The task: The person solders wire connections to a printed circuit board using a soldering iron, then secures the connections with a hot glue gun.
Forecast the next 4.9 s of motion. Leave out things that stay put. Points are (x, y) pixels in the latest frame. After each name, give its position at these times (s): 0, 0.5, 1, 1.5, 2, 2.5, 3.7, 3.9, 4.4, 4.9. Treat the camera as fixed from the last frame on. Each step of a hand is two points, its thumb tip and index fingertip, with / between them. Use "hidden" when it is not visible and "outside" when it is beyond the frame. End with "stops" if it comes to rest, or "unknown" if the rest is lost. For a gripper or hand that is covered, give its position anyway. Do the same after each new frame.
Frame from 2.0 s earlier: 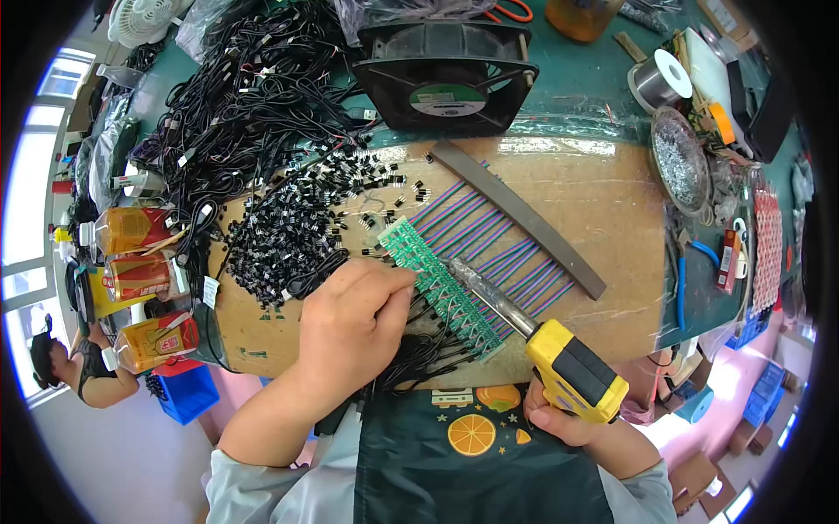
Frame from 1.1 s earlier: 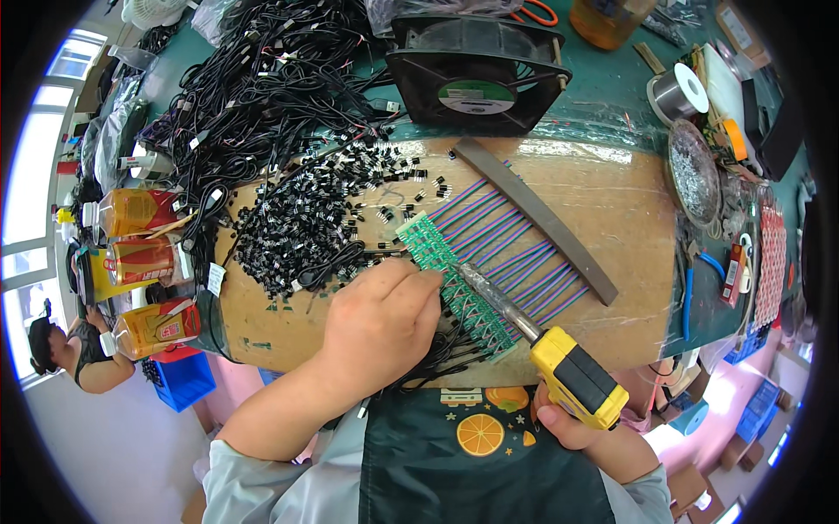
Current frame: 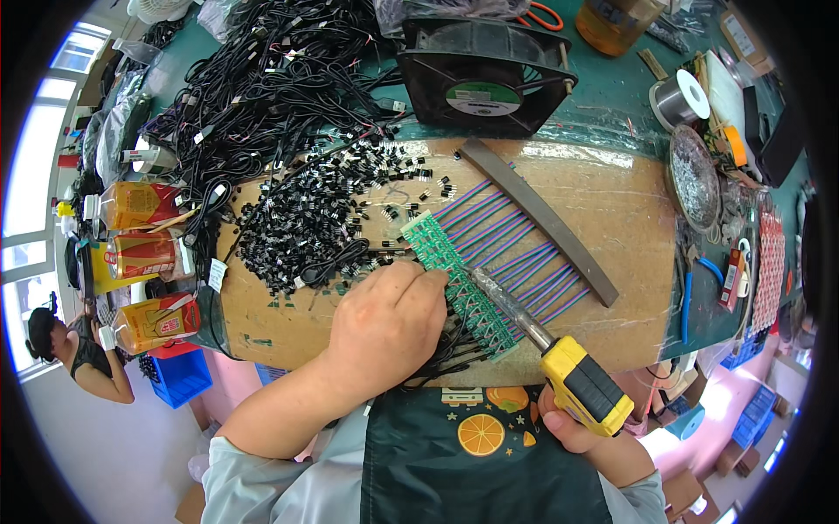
yellow soldering gun: (570, 368) (568, 370) (566, 366) (564, 366) (562, 369) (571, 372) (646, 286) (649, 300) (525, 323) (538, 325)
black USB cable: hidden hidden (439, 308) (440, 308) (440, 308) (439, 309) (384, 310) stops
black USB cable: (336, 263) (336, 263) (336, 263) (336, 263) (336, 263) (336, 263) (386, 252) (372, 255) (479, 390) (489, 390)
left hand: (434, 289)/(445, 276) (431, 289)/(441, 276) (429, 285)/(440, 276) (430, 286)/(441, 276) (431, 287)/(442, 277) (431, 287)/(442, 276) (376, 259)/(374, 248) (363, 263)/(367, 247) (435, 390)/(475, 374) (466, 402)/(482, 389)
right hand: (532, 417)/(540, 414) (532, 417)/(541, 413) (533, 415)/(539, 409) (532, 416)/(537, 405) (529, 418)/(534, 391) (531, 418)/(541, 415) (650, 329)/(613, 295) (639, 358)/(611, 307) (490, 402)/(491, 356) (494, 393)/(502, 343)

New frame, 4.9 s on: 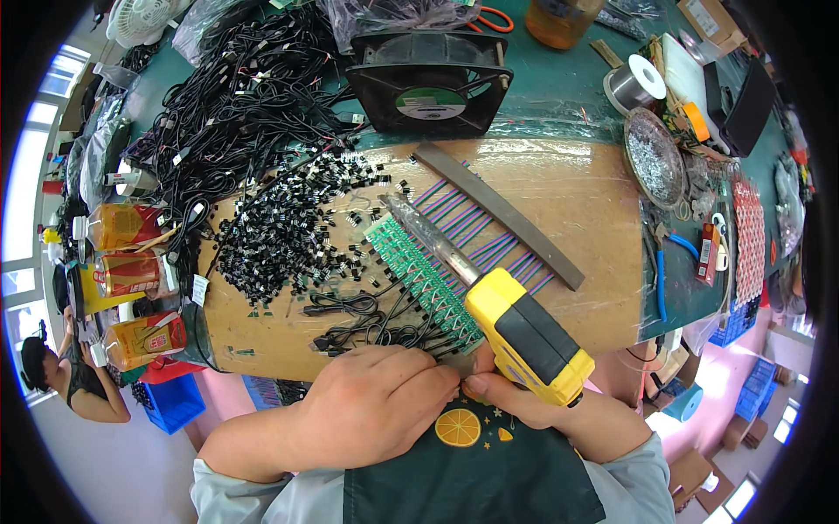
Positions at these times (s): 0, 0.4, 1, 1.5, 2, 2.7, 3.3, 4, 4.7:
yellow soldering gun: (506, 314) (558, 300) (537, 340) (528, 343) (529, 345) (546, 347) (537, 347) (533, 347) (555, 339)
black USB cable: (460, 380) (380, 308) (389, 267) (392, 266) (395, 265) (396, 265) (398, 280) (398, 283) (398, 287)
left hand: (439, 394)/(452, 378) (365, 305)/(367, 297) (379, 270)/(382, 264) (382, 269)/(380, 264) (384, 271)/(384, 265) (384, 270)/(382, 263) (384, 272)/(395, 263) (373, 276)/(397, 264) (375, 279)/(397, 265)
right hand: (469, 384)/(472, 335) (510, 361)/(519, 357) (506, 403)/(513, 390) (498, 400)/(503, 369) (498, 400)/(504, 372) (512, 401)/(520, 397) (507, 402)/(511, 381) (503, 403)/(507, 378) (515, 395)/(523, 392)

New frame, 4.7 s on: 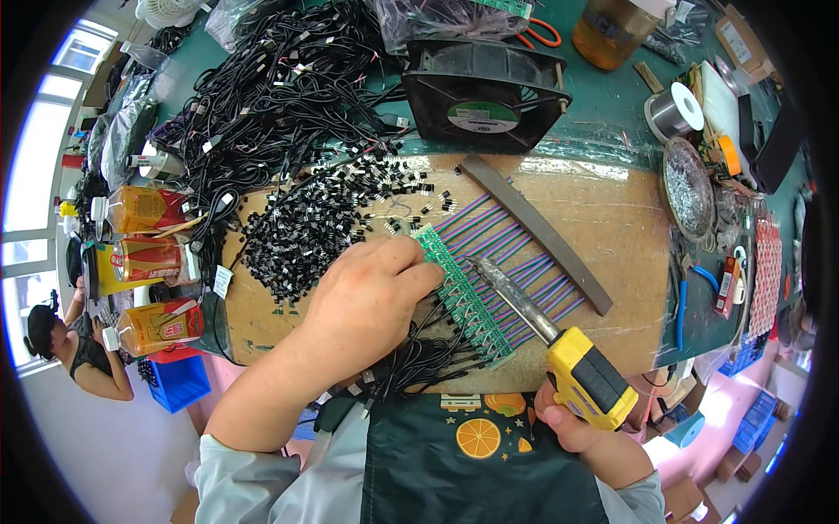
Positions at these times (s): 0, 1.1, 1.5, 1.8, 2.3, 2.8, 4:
yellow soldering gun: (577, 360) (578, 344) (568, 353) (556, 356) (558, 345) stops
black USB cable: (430, 296) (371, 302) hidden hidden hidden hidden hidden
black USB cable: hidden (157, 97) (421, 265) (422, 269) (417, 282) (417, 283) (414, 294)
left hand: (411, 288)/(435, 276) (127, 75)/(129, 60) (401, 275)/(415, 262) stops
right hand: (533, 411)/(540, 409) (537, 403)/(542, 351) (533, 403)/(538, 400) (521, 412)/(525, 393) (523, 403)/(532, 388) stops

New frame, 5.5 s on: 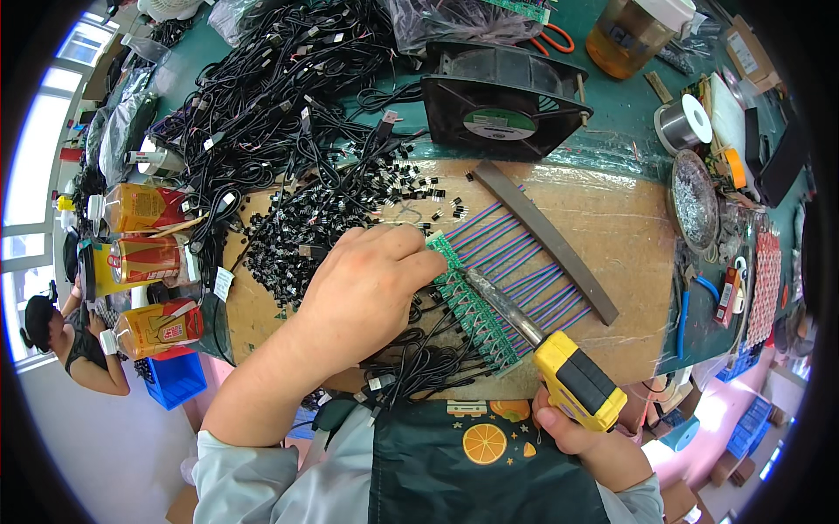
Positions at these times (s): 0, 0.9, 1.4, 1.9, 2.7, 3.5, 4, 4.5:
black USB cable: (419, 301) (421, 301) (399, 309) (375, 318) (375, 318) hidden hidden hidden
black USB cable: hidden hidden hidden (315, 213) (217, 222) (367, 268) (377, 268) (421, 273)
left hand: (405, 278)/(435, 268) (409, 279)/(436, 269) (423, 316)/(450, 289) (323, 209)/(310, 202) (157, 189)/(187, 152) (385, 278)/(378, 237) (394, 262)/(402, 248) (410, 270)/(421, 261)

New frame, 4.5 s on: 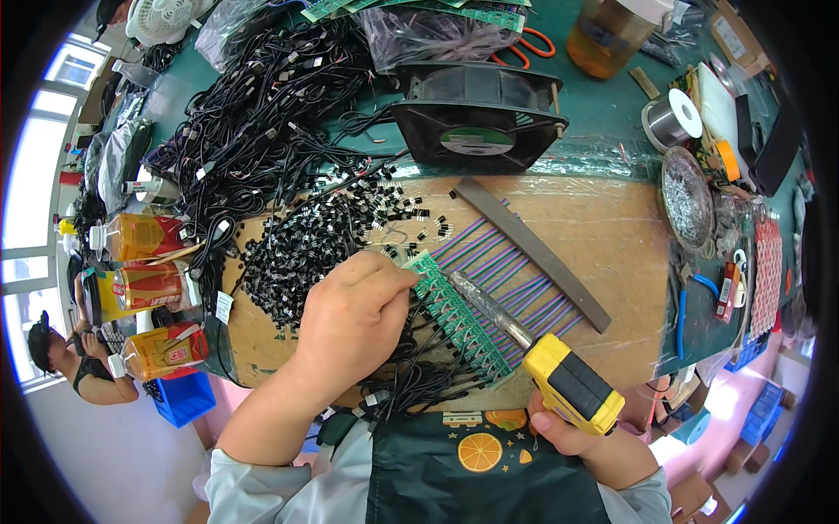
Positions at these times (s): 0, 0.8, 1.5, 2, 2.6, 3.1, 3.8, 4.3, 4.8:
black USB cable: (410, 291) (415, 292) (415, 293) (415, 293) (417, 296) (418, 296) (418, 294) (418, 295) (356, 310)
left hand: (400, 289)/(410, 279) (405, 288)/(415, 281) (407, 289)/(416, 281) (407, 288)/(416, 281) (408, 291)/(417, 283) (409, 291)/(418, 284) (408, 292)/(417, 284) (410, 293)/(416, 285) (356, 223)/(341, 207)
right hand: (521, 425)/(522, 398) (522, 415)/(528, 400) (522, 411)/(529, 397) (528, 417)/(535, 409) (524, 414)/(531, 404) (525, 417)/(532, 406) (523, 413)/(533, 402) (527, 413)/(532, 403) (525, 416)/(531, 367)

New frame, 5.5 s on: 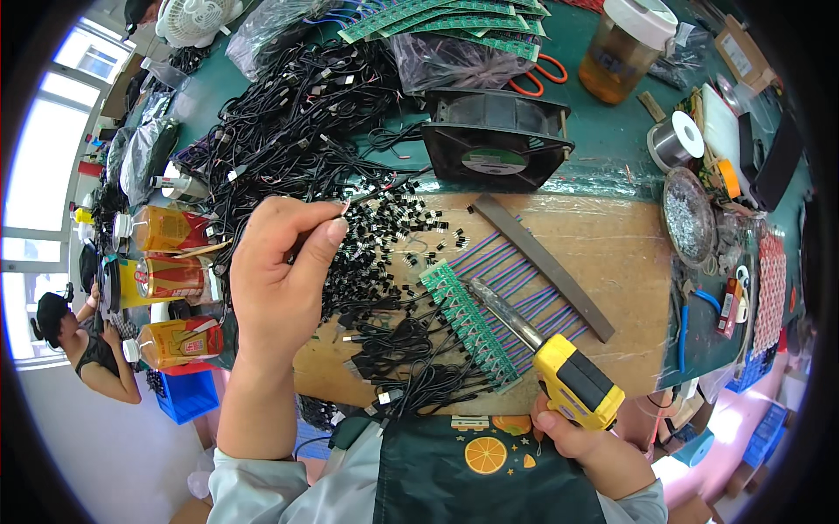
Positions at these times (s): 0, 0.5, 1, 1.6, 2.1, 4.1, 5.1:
yellow soldering gun: (562, 365) (544, 355) (551, 380) (557, 363) (549, 366) (556, 356) (548, 358)
black USB cable: (304, 238) (488, 397) (498, 408) (423, 282) (424, 287) stops
left hand: (336, 227)/(336, 209) (476, 406)/(486, 390) (484, 414)/(493, 403) (411, 279)/(417, 270) (413, 282)/(419, 274) (414, 280)/(425, 272) (412, 278)/(429, 273)
right hand: (529, 418)/(534, 403) (496, 417)/(509, 358) (496, 424)/(504, 385) (515, 415)/(523, 405) (512, 419)/(521, 378) (521, 413)/(530, 392) (518, 414)/(525, 392)

